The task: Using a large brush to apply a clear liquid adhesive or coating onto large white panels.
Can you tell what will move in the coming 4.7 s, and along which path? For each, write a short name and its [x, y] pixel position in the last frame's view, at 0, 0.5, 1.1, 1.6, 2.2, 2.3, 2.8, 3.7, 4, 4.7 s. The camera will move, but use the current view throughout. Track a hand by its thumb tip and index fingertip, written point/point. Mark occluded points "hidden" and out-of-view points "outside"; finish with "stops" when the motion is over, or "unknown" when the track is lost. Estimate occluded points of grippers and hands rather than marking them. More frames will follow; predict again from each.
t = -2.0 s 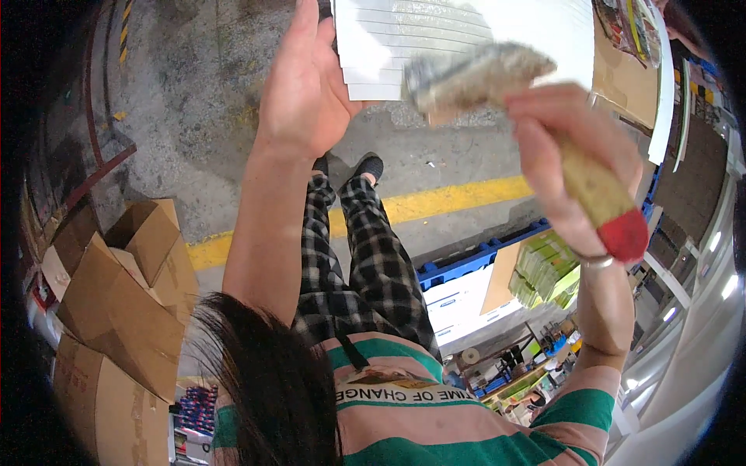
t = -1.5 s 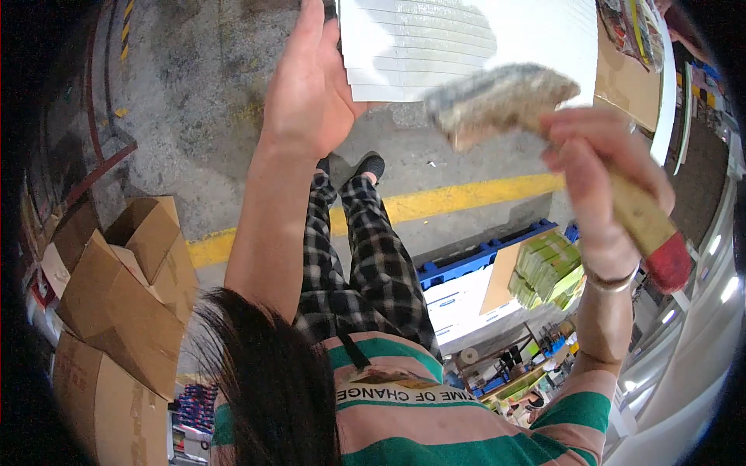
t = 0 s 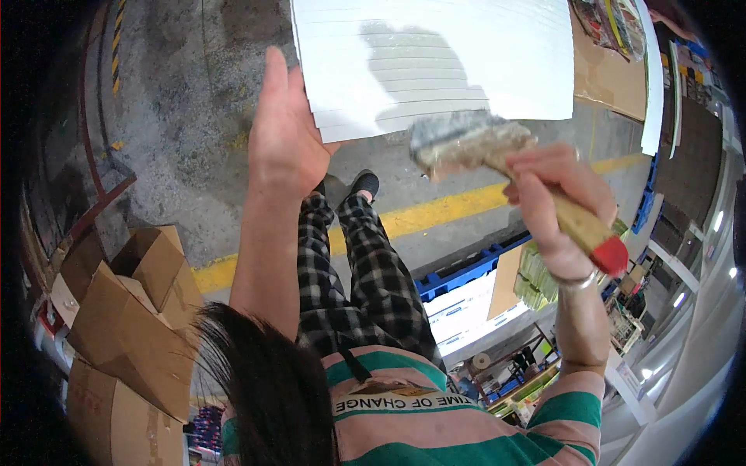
wide wooden brush with red tip: [513, 169] [526, 160] [557, 149] [594, 140] [596, 150] [598, 120] [582, 166] [592, 153] [590, 166] [590, 170]
left hand: [269, 52]/[344, 50] [259, 63]/[333, 57] [257, 107]/[310, 80] [327, 114]/[371, 85] [327, 145]/[366, 133] [335, 148]/[375, 140] [377, 136]/[413, 137] [450, 89]/[475, 90] [445, 95]/[455, 103] [447, 91]/[476, 94]
right hand: [526, 173]/[528, 164] [535, 181]/[539, 175] [563, 159]/[565, 156] [594, 141]/[591, 139] [604, 138]/[595, 138] [609, 125]/[599, 126] [594, 159]/[583, 160] [616, 166]/[601, 158] [608, 170]/[594, 167] [615, 170]/[597, 168]

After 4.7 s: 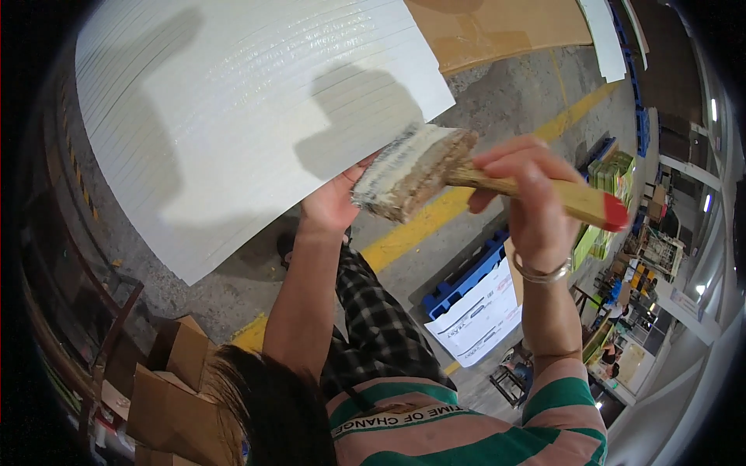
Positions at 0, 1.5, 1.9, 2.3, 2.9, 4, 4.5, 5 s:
wide wooden brush with red tip: [472, 181] [469, 157] [482, 186] [408, 215] [378, 225] [418, 167] [363, 177] [320, 279]
left hand: [310, 145]/[347, 127] [304, 127]/[342, 103] [262, 157]/[293, 128] [215, 189]/[249, 149] [222, 190]/[254, 156] [189, 221]/[212, 181] [190, 222]/[209, 181] [173, 227]/[202, 189]
right hand: [515, 161]/[488, 168] [540, 158]/[500, 161] [545, 183]/[501, 177] [428, 234]/[422, 218] [402, 255]/[399, 236] [439, 195]/[426, 189] [387, 189]/[382, 182] [329, 287]/[330, 275]

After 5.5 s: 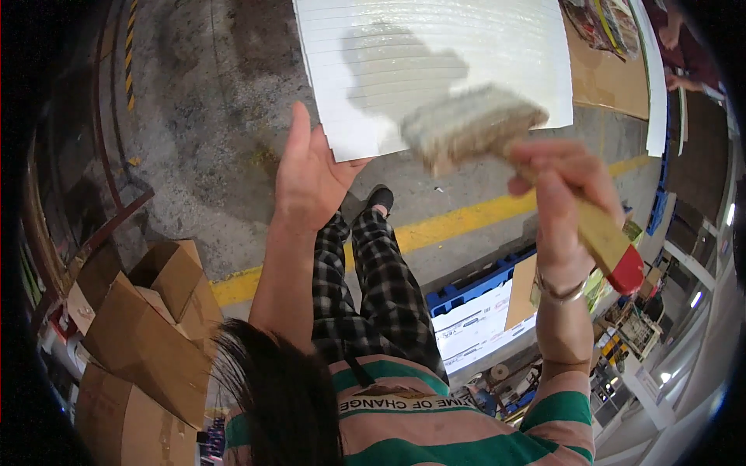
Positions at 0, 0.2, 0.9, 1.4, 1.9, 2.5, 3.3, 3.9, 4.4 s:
wide wooden brush with red tip: [519, 163] [478, 158] [577, 138] [545, 97] [569, 187] [523, 205] [509, 195] [558, 192] [566, 162]
left hand: [292, 107]/[360, 99] [292, 107]/[358, 96] [294, 118]/[345, 103] [334, 130]/[367, 104] [344, 137]/[381, 109] [337, 136]/[373, 109] [298, 140]/[330, 109] [307, 140]/[346, 115] [287, 173]/[315, 164]
right hand: [527, 177]/[529, 168] [480, 167]/[485, 161] [580, 141]/[577, 143] [545, 81]/[546, 83] [573, 192]/[577, 190] [527, 221]/[532, 212] [507, 213]/[513, 204] [553, 199]/[561, 193] [571, 159]/[569, 157]

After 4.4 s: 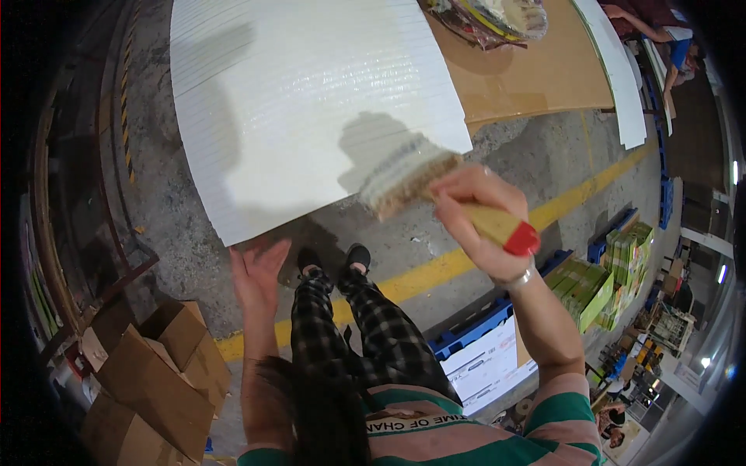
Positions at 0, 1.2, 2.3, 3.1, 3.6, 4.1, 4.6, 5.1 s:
wide wooden brush with red tip: [443, 200] [388, 25] outside [403, 23] [308, 90] [352, 188] [516, 274] [551, 266]
left hand: [231, 251]/[258, 239] [210, 315]/[220, 317] [224, 296]/[234, 301] [224, 252]/[236, 254] [220, 197]/[267, 197] [211, 197]/[258, 199] [159, 169]/[174, 169] [218, 152]/[230, 148]
right hand: [449, 195]/[448, 193] [407, 6]/[400, 28] outside outside/[414, 23] [304, 108]/[308, 96] [349, 179]/[356, 181] [527, 266]/[517, 273] [564, 259]/[551, 264]

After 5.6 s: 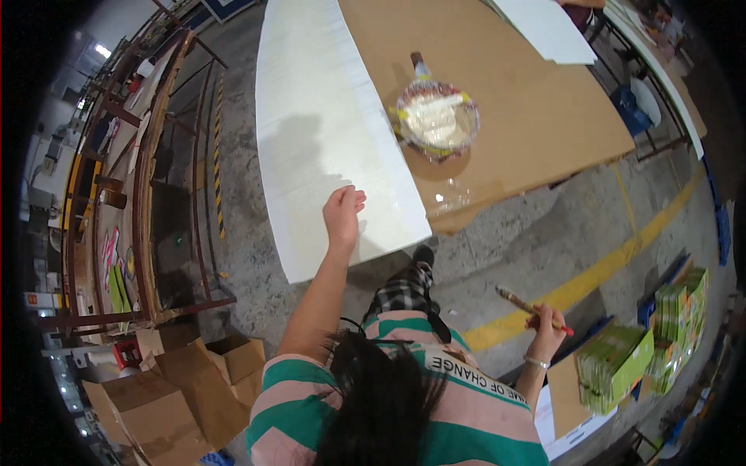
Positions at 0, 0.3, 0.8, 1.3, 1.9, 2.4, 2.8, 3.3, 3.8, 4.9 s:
wide wooden brush with red tip: [533, 311] [568, 302] [575, 243] [612, 240] [618, 261] [638, 218] [660, 201] [678, 169] [658, 90] [631, 26]
plastic-lined glue pan with handle: [436, 118] [430, 123] [445, 126] [496, 120] [490, 121] [508, 110] [595, 113] [638, 98] [622, 56] outside
left hand: [349, 187]/[354, 186] [385, 117]/[380, 121] [390, 128]/[398, 134] [437, 139]/[417, 121] [461, 171]/[451, 171] [485, 156]/[480, 158] [572, 151]/[568, 151] [627, 129]/[625, 130] [615, 82]/[613, 83] [586, 7]/[584, 8]
right hand: [549, 304]/[539, 309] [584, 297]/[574, 304] [585, 243]/[583, 252] [621, 231]/[616, 239] [625, 256]/[620, 266] [644, 214]/[641, 224] [665, 199]/[662, 206] [680, 167]/[679, 172] [660, 87]/[659, 93] [634, 26]/[632, 27]

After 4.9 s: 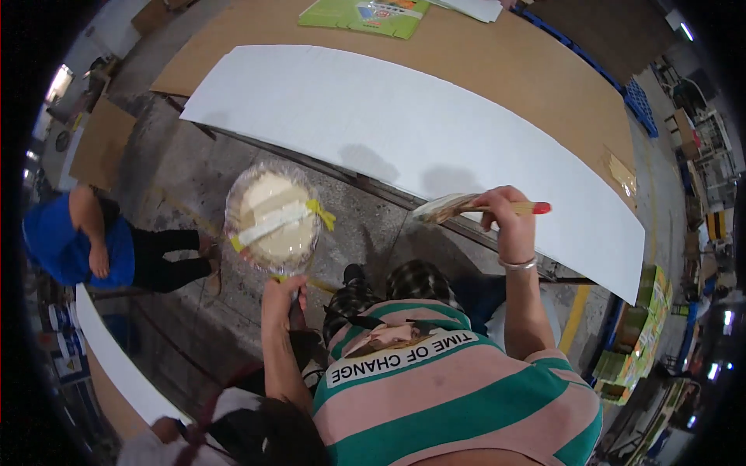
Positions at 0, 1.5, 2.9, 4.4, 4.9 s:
wide wooden brush with red tip: [478, 207] [526, 115] [458, 53] [456, 66] [456, 66]
plastic-lined glue pan with handle: [275, 219] [456, 46] stops
large white cardboard sheet: [559, 204] [559, 204] [559, 204] [499, 177] [506, 177]
left hand: [305, 277]/[303, 282] [403, 161]/[395, 143] [397, 161]/[399, 147] [268, 148]/[260, 139] [277, 152]/[266, 144]
right hand: [492, 192]/[484, 203] [553, 117]/[545, 122] [454, 67]/[459, 54] [395, 185]/[393, 194] [400, 188]/[402, 200]

